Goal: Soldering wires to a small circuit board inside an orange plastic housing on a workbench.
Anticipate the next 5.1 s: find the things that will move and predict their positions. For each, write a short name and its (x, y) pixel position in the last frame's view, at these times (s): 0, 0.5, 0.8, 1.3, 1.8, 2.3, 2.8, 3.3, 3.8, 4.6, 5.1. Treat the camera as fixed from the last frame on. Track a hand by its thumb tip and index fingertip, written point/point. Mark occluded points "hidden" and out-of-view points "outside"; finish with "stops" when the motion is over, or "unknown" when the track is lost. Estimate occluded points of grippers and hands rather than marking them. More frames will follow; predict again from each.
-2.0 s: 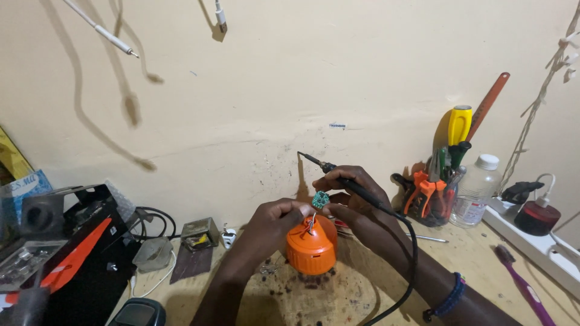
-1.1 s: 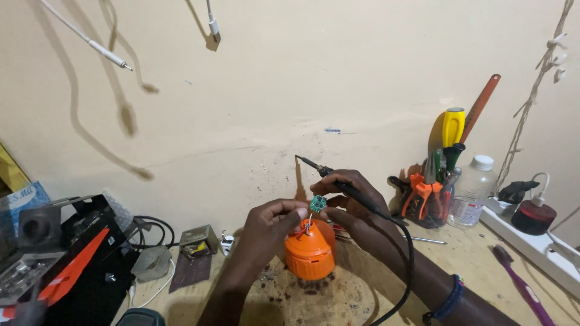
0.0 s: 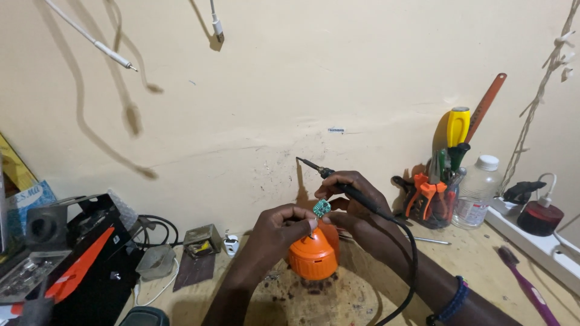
left hand: (314, 221)/(316, 223) (311, 221)/(316, 221) (314, 220)/(317, 221) (315, 219)/(317, 219) (315, 219)/(318, 218) (314, 219)/(318, 214) (316, 221)/(317, 211) (313, 216)/(316, 205) (315, 220)/(313, 197) (316, 221)/(319, 205) (316, 220)/(320, 204)
right hand: (324, 214)/(322, 185) (324, 213)/(322, 185) (324, 213)/(322, 187) (323, 213)/(322, 187) (325, 211)/(322, 188) (322, 214)/(320, 190) (322, 212)/(317, 191) (333, 206)/(318, 192) stops

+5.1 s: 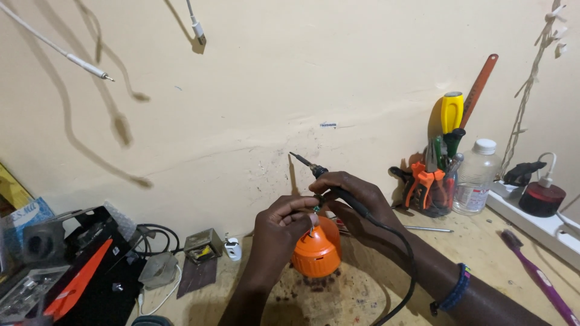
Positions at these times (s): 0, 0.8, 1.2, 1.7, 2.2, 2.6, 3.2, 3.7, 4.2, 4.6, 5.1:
black soldering iron: (336, 190) (336, 190) (338, 191) (337, 192) (340, 191) (336, 192) (328, 200) (329, 197) (340, 182) (334, 193) (334, 196)
small green circuit board: (316, 206) (317, 207) (314, 206) (312, 206) (312, 204) (303, 191) (301, 188) (302, 189) (302, 188) (297, 185) (304, 188)
left hand: (314, 218)/(318, 202) (313, 217)/(318, 203) (312, 217)/(314, 201) (316, 217)/(314, 202) (317, 218)/(313, 200) (317, 217)/(302, 184) (313, 221)/(298, 182) (315, 220)/(298, 180) (317, 219)/(301, 180) (315, 216)/(294, 178) (320, 220)/(301, 180)
right hand: (330, 201)/(314, 189) (329, 202)/(314, 189) (330, 197)/(315, 188) (328, 198)/(313, 191) (329, 197)/(316, 186) (322, 206)/(313, 186) (320, 212)/(304, 197) (329, 200)/(305, 194) (334, 195)/(319, 179) (321, 207)/(311, 189) (328, 203)/(312, 196)

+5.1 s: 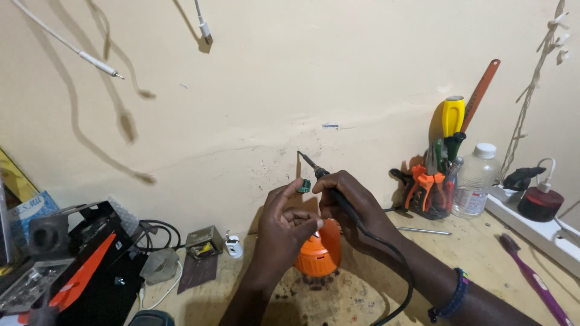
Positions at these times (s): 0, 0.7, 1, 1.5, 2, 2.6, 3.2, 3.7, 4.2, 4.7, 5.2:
black soldering iron: (334, 194) (351, 180) (347, 180) (344, 182) (343, 183) (343, 185) (342, 186) (349, 182) (341, 186) stops
small green circuit board: (304, 186) (306, 186) (316, 193) (319, 201) stops
left hand: (320, 217)/(302, 178) (319, 216)/(302, 178) (320, 219)/(313, 183) (321, 219)/(320, 190) (317, 216)/(317, 192) stops
right hand: (328, 200)/(313, 194) (338, 188)/(329, 175) (331, 190)/(326, 175) (330, 192)/(325, 176) (328, 193)/(323, 179) (328, 193)/(322, 177) (327, 195)/(322, 179) (332, 186)/(328, 176) (328, 194)/(320, 176) stops

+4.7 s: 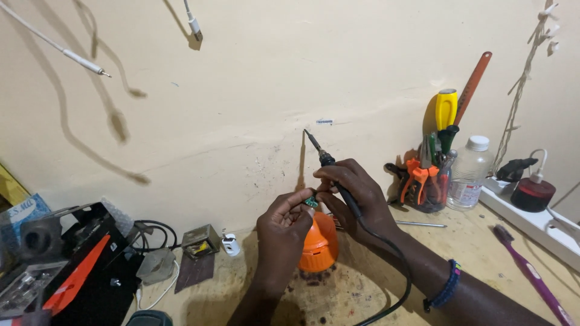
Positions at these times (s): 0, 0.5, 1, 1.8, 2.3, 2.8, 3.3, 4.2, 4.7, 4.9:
black soldering iron: (337, 182) (337, 182) (336, 182) (338, 181) (338, 181) (341, 181) (340, 180) (338, 182) (364, 176) (369, 196)
left hand: (310, 210)/(311, 188) (310, 211)/(310, 189) (311, 211)/(311, 188) (308, 217)/(317, 190) (308, 214)/(315, 187) (308, 217)/(316, 186) (307, 216)/(315, 186) (309, 212)/(313, 186) (302, 208)/(301, 181) (302, 210)/(301, 182)
right hand: (322, 192)/(314, 174) (322, 192)/(314, 175) (322, 192)/(314, 175) (320, 194)/(315, 175) (321, 193)/(316, 175) (321, 192)/(316, 174) (321, 192)/(316, 174) (322, 191)/(315, 174) (345, 173)/(346, 159) (349, 196)/(345, 190)

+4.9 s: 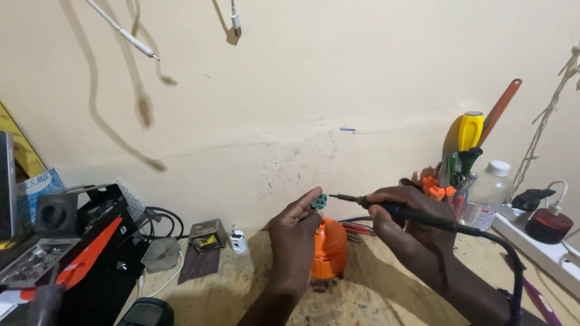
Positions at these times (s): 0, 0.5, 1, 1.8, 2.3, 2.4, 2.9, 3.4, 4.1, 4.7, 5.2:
black soldering iron: (391, 208) (382, 234) (383, 236) (375, 243) (375, 245) (375, 245) (376, 245) (375, 244) (375, 246) (370, 250) (371, 249)
right hand: (371, 206)/(366, 199) (360, 231)/(354, 219) (355, 229)/(353, 216) (349, 239)/(345, 227) (348, 240)/(347, 228) (348, 239)/(348, 228) (349, 239)/(348, 227) (351, 240)/(349, 226) (350, 240)/(348, 227) (350, 241)/(346, 232) (351, 242)/(349, 233)

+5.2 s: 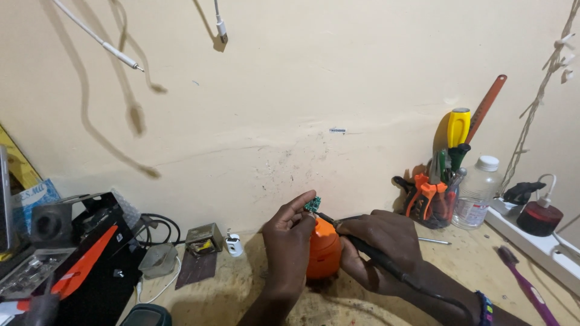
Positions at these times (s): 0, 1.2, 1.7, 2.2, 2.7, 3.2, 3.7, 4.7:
black soldering iron: (362, 245) (362, 203) (355, 210) (355, 207) (359, 204) (359, 202) (353, 207) (343, 214)
small green circuit board: (313, 205) (327, 208) (337, 214) (336, 213) (340, 211) (340, 211) (342, 211) hidden
left hand: (311, 216)/(312, 190) (324, 221)/(325, 192) (325, 224)/(317, 186) (326, 222)/(322, 194) (303, 216)/(313, 205) (318, 231)/(320, 225) (322, 221)/(320, 218) (321, 225)/(326, 221)
right hand: (342, 239)/(339, 231) (351, 205)/(340, 188) (350, 215)/(332, 193) (353, 212)/(334, 191) (355, 208)/(337, 188) (354, 210)/(339, 188) (344, 214)/(333, 191) (338, 224)/(322, 201)

